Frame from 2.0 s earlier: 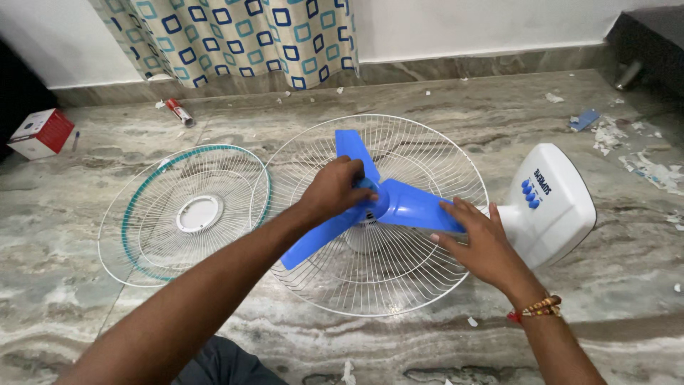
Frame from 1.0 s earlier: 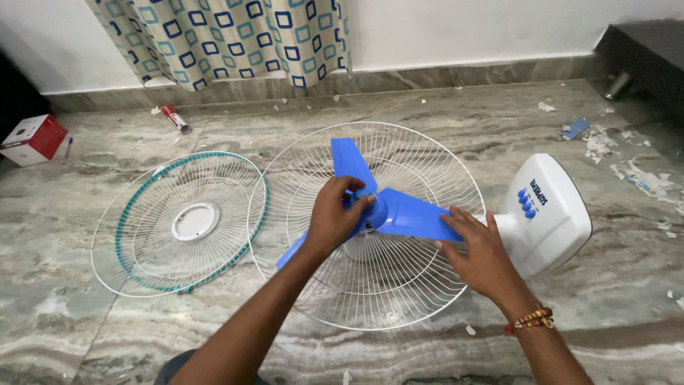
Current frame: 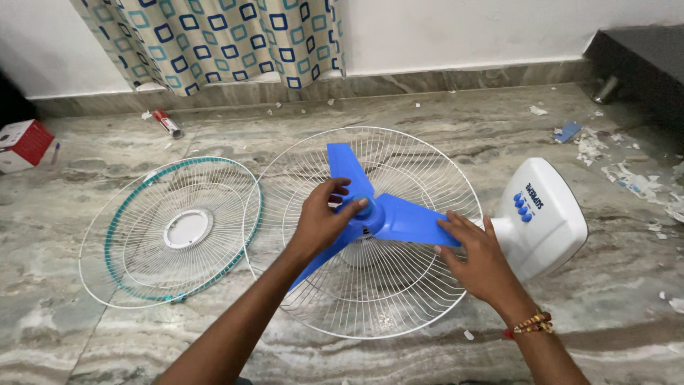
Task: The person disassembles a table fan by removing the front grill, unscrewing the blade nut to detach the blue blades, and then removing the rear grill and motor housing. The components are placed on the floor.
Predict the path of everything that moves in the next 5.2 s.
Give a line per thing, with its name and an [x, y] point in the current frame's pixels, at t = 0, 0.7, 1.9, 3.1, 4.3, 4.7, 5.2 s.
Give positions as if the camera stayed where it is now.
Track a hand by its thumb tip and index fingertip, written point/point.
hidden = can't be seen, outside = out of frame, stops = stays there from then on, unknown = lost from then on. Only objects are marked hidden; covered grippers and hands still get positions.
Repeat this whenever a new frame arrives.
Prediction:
left hand: [364, 203]/[349, 183] [358, 207]/[371, 195] [366, 205]/[376, 196] [357, 210]/[375, 201] [357, 206]/[372, 196] [354, 190]/[340, 180] [362, 201]/[363, 189]

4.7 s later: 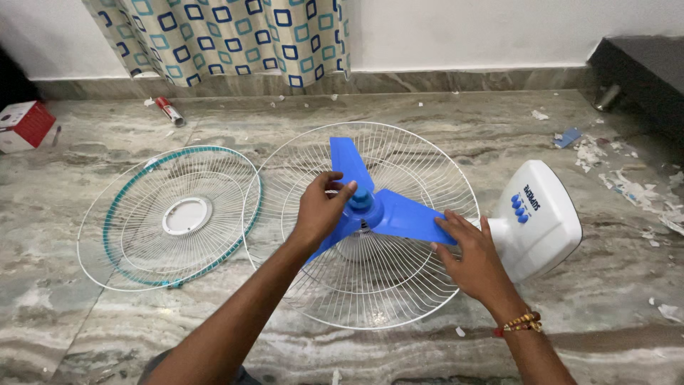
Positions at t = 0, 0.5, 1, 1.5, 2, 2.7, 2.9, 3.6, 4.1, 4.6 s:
left hand: [353, 186]/[340, 176] [361, 198]/[362, 186] [346, 201]/[364, 185] [356, 198]/[357, 185] [372, 202]/[352, 192] [363, 213]/[360, 174] [368, 206]/[350, 185] [351, 206]/[372, 185] [369, 196]/[356, 183] [352, 201]/[368, 195]

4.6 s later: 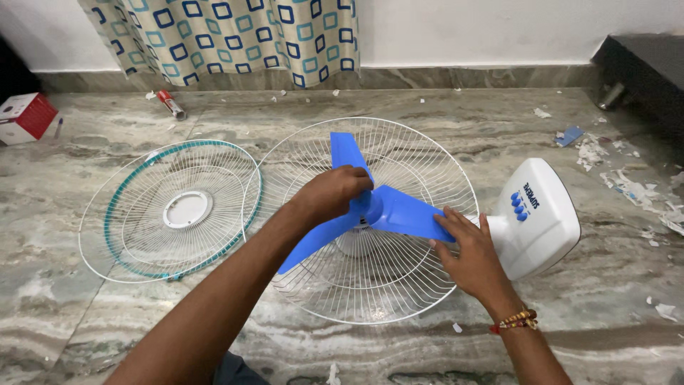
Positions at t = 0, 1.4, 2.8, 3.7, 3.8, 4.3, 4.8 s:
left hand: [350, 197]/[366, 192] [359, 195]/[366, 169] [360, 189]/[349, 172] [353, 198]/[370, 179] [356, 200]/[362, 173] [366, 192]/[359, 183] [353, 200]/[372, 188]

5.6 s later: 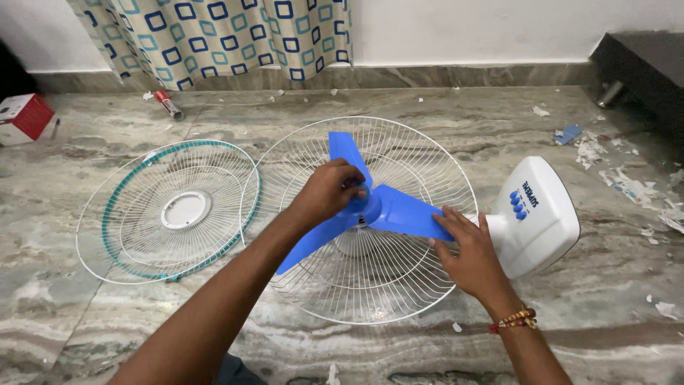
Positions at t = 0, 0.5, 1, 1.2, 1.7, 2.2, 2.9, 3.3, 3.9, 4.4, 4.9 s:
left hand: [360, 191]/[362, 181] [347, 196]/[368, 176] [367, 194]/[352, 186] [358, 194]/[363, 183] [354, 203]/[356, 171] [372, 196]/[357, 180] [361, 197]/[347, 178] [371, 193]/[353, 185] [355, 193]/[380, 178] [371, 196]/[352, 182] [349, 197]/[372, 185]

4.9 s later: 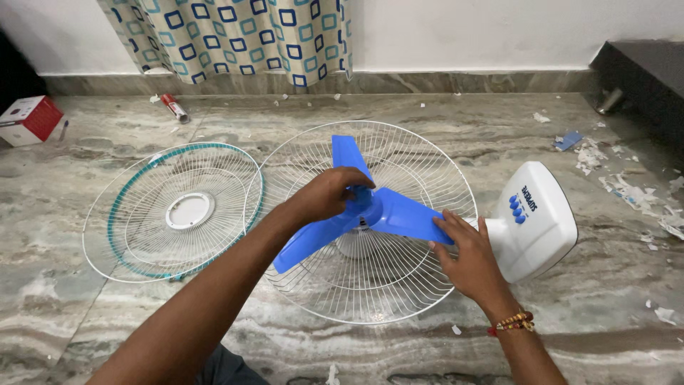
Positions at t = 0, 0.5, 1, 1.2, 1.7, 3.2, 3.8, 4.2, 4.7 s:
left hand: [350, 198]/[372, 187] [370, 181]/[355, 181] [357, 198]/[373, 191] [356, 194]/[373, 177] [372, 194]/[357, 183] [352, 200]/[372, 191] [365, 187]/[345, 182] [367, 194]/[364, 183] [368, 195]/[360, 168]

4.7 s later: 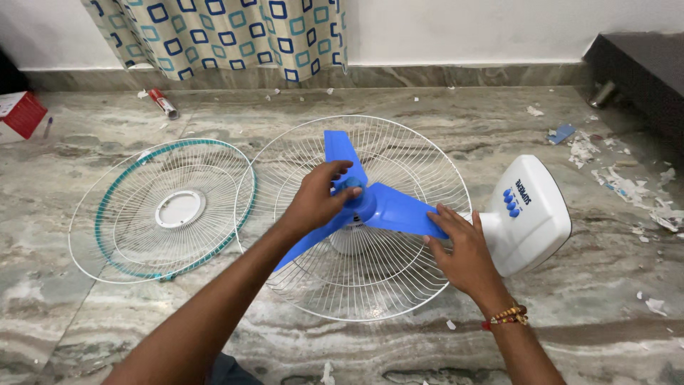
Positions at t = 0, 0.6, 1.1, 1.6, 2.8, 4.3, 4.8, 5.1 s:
left hand: [360, 191]/[352, 163] [352, 190]/[360, 180] [363, 193]/[343, 176] [356, 194]/[355, 178] [348, 192]/[365, 188] [361, 184]/[342, 169] [358, 192]/[363, 179] [353, 196]/[371, 174]

